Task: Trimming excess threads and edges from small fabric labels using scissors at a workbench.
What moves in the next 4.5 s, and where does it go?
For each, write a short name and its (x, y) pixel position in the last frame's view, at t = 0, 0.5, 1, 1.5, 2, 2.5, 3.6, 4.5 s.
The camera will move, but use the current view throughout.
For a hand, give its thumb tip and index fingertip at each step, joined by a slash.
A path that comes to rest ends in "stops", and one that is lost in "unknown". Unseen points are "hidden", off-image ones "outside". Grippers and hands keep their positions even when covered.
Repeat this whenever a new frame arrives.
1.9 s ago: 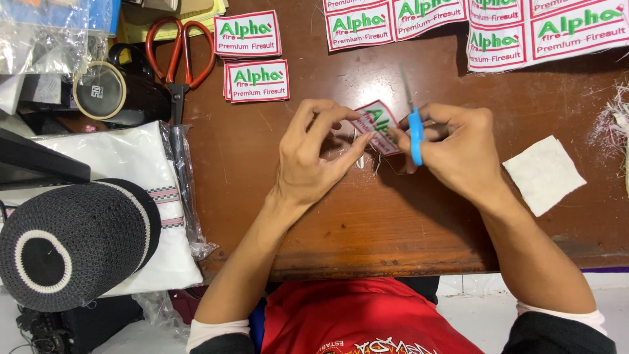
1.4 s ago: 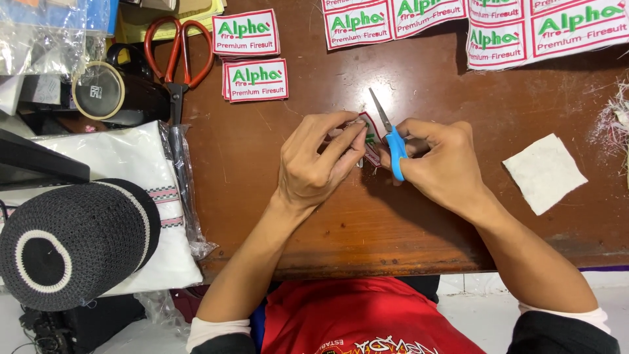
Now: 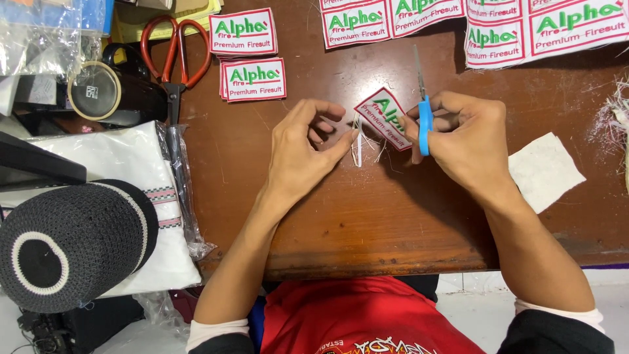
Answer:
blue-handled scissors: (424, 104) (412, 114) (417, 109) (406, 115) (417, 104) (417, 106) (411, 113) (447, 86)
Alpha fabric label: (386, 119) (372, 141) (377, 138) (378, 152) (383, 144) (379, 147) (383, 162) (401, 133)
left hand: (354, 135)/(341, 113) (339, 111)/(354, 120) (352, 126)/(353, 120) (352, 126)/(357, 123) (354, 132)/(356, 118) (358, 134)/(356, 118) (366, 139)/(370, 134) (359, 143)/(347, 149)
right hand: (397, 122)/(403, 122) (391, 143)/(394, 138) (391, 138)/(397, 133) (383, 143)/(393, 141) (386, 131)/(398, 131) (384, 135)/(390, 121) (386, 144)/(390, 134) (408, 110)/(417, 113)

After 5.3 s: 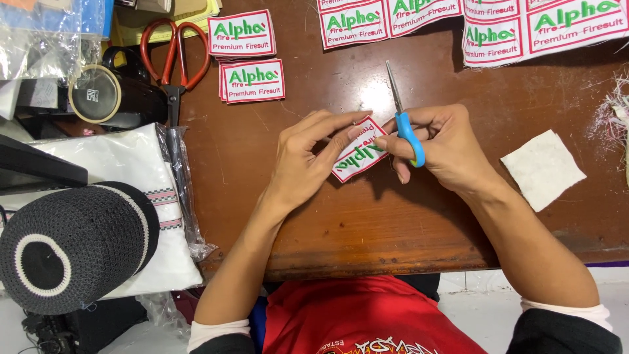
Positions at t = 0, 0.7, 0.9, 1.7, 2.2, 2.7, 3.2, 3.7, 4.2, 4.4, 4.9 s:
blue-handled scissors: (401, 116) (396, 122) (398, 121) (400, 119) (378, 166) (378, 166) (376, 170) (371, 167) (378, 174) (388, 126) (401, 118)
Alpha fabric label: (358, 149) (357, 136) (358, 135) (341, 141) (308, 147) (306, 150) (304, 153) (301, 151) (302, 147) (313, 145) (353, 155)
left hand: (357, 131)/(365, 116) (364, 131)/(365, 128) (367, 132)/(366, 128) (355, 128)/(352, 116) (327, 134)/(328, 125) (326, 136)/(327, 128) (323, 147)/(325, 136) (323, 139)/(321, 126) (323, 130)/(321, 112) (331, 131)/(318, 109) (355, 137)/(360, 129)
right hand: (379, 147)/(379, 138) (371, 140)/(373, 138) (372, 140)/(374, 136) (368, 148)/(375, 140) (372, 216)/(382, 202) (369, 213)/(383, 203) (371, 218)/(382, 208) (364, 214)/(374, 203) (377, 230)/(376, 205) (361, 161)/(363, 148) (377, 147)/(378, 141)

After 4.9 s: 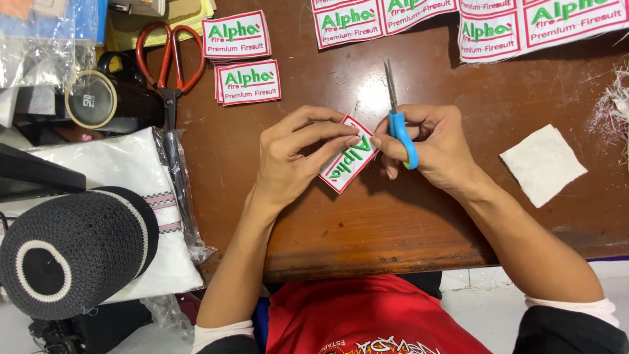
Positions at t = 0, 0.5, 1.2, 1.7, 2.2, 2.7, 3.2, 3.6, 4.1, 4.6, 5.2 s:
blue-handled scissors: (396, 116) (386, 134) (366, 149) (362, 149) (405, 100) (434, 83) (402, 111) (401, 113) (395, 120) stops
Alpha fabric label: (348, 154) (336, 141) (337, 134) (335, 132) (360, 141) (378, 109) (353, 150) (353, 133) (354, 127) (349, 127) (350, 123)
left hand: (350, 137)/(354, 128) (329, 113)/(330, 116) (325, 110)/(325, 113) (322, 110)/(324, 113) (343, 123)/(343, 123) (354, 143)/(355, 116) (355, 130)/(366, 116) (364, 136)/(354, 127) (360, 131)/(358, 133) stops
right hand: (373, 146)/(374, 140) (360, 174)/(370, 170) (350, 184)/(360, 186) (347, 186)/(362, 187) (373, 124)/(382, 118) (396, 100)/(407, 95) (374, 135)/(377, 125) (372, 134)/(375, 130) (367, 140)/(370, 134) stops

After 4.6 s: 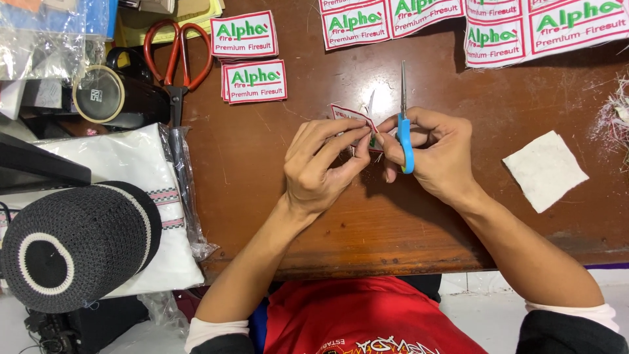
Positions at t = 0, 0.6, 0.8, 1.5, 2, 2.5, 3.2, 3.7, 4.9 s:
blue-handled scissors: (404, 121) (404, 121) (403, 123) (406, 122) (404, 117) (406, 114) (402, 127) (403, 125) (373, 159)
Alpha fabric label: (357, 128) (358, 124) (358, 126) (357, 136) (349, 150) (347, 148) (362, 133) (362, 132) (321, 137)
left hand: (369, 133)/(369, 134) (368, 133)/(368, 134) (367, 134)/(368, 137) (368, 135)/(364, 105) (365, 130)/(369, 120) (359, 130)/(356, 117) (364, 135)/(366, 135) (367, 136)/(366, 135) (329, 125)/(328, 127)
right hand: (376, 140)/(378, 132) (376, 141)/(376, 132) (374, 142)/(375, 133) (377, 143)/(379, 132) (374, 140)/(376, 132) (377, 135)/(377, 130) (372, 145)/(375, 139) (373, 144)/(376, 137) (364, 200)/(372, 190)

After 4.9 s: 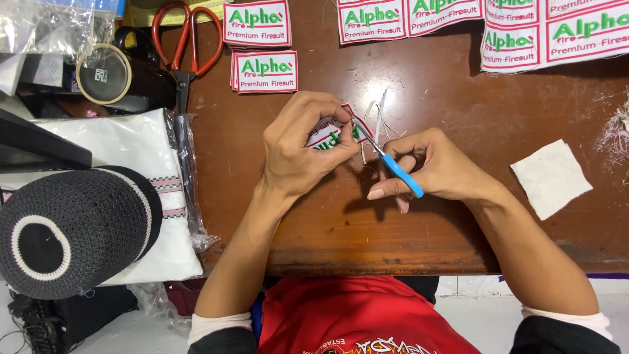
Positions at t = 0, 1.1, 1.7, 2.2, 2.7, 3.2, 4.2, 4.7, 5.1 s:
blue-handled scissors: (385, 157) (385, 155) (382, 153) (395, 151) (410, 118) (417, 111) (390, 158) (389, 158) (384, 158)
Alpha fabric label: (336, 132) (333, 135) (334, 133) (333, 132) (356, 147) (361, 145) (335, 133) stops
left hand: (345, 120)/(345, 122) (349, 124)/(342, 126) (344, 125)/(341, 126) (344, 124)/(340, 125) (372, 137)/(366, 132) (368, 133)/(371, 119) (349, 122)/(350, 107) (350, 123)/(352, 116) (348, 122)/(348, 120)
right hand: (374, 199)/(383, 189) (378, 198)/(387, 189) (372, 192)/(381, 183) (385, 198)/(389, 183) (383, 148)/(389, 142) (390, 138)/(394, 135) (379, 203)/(386, 194) (378, 201)/(385, 193) (374, 201)/(381, 191)

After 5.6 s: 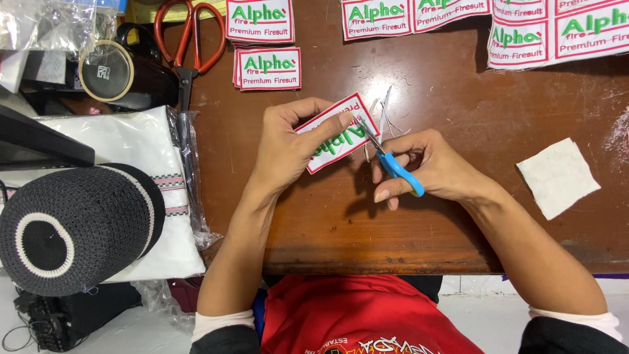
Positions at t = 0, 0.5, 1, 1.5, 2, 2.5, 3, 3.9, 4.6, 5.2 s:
blue-handled scissors: (384, 155) (379, 153) (380, 154) (380, 151) (391, 150) (395, 147) (435, 118) (421, 132) (394, 155) (390, 151)
Alpha fabric label: (336, 134) (333, 136) (333, 137) (337, 134) (334, 131) (336, 130) (370, 139) (375, 139) (361, 132) (360, 130)
left hand: (356, 118)/(354, 119) (351, 120)/(346, 120) (352, 123)/(347, 122) (352, 117)/(348, 114) (352, 114)/(349, 111) (353, 116)/(351, 108) (375, 130)/(362, 101) (373, 133)/(373, 128) (356, 119)/(354, 108) (354, 118)/(352, 106)
right hand: (374, 201)/(375, 186) (364, 195)/(365, 174) (371, 201)/(371, 180) (364, 194)/(367, 173) (375, 192)/(379, 176) (381, 191)/(389, 180) (395, 134)/(400, 128) (396, 136)/(400, 135) (379, 196)/(387, 186) (375, 191)/(386, 189)

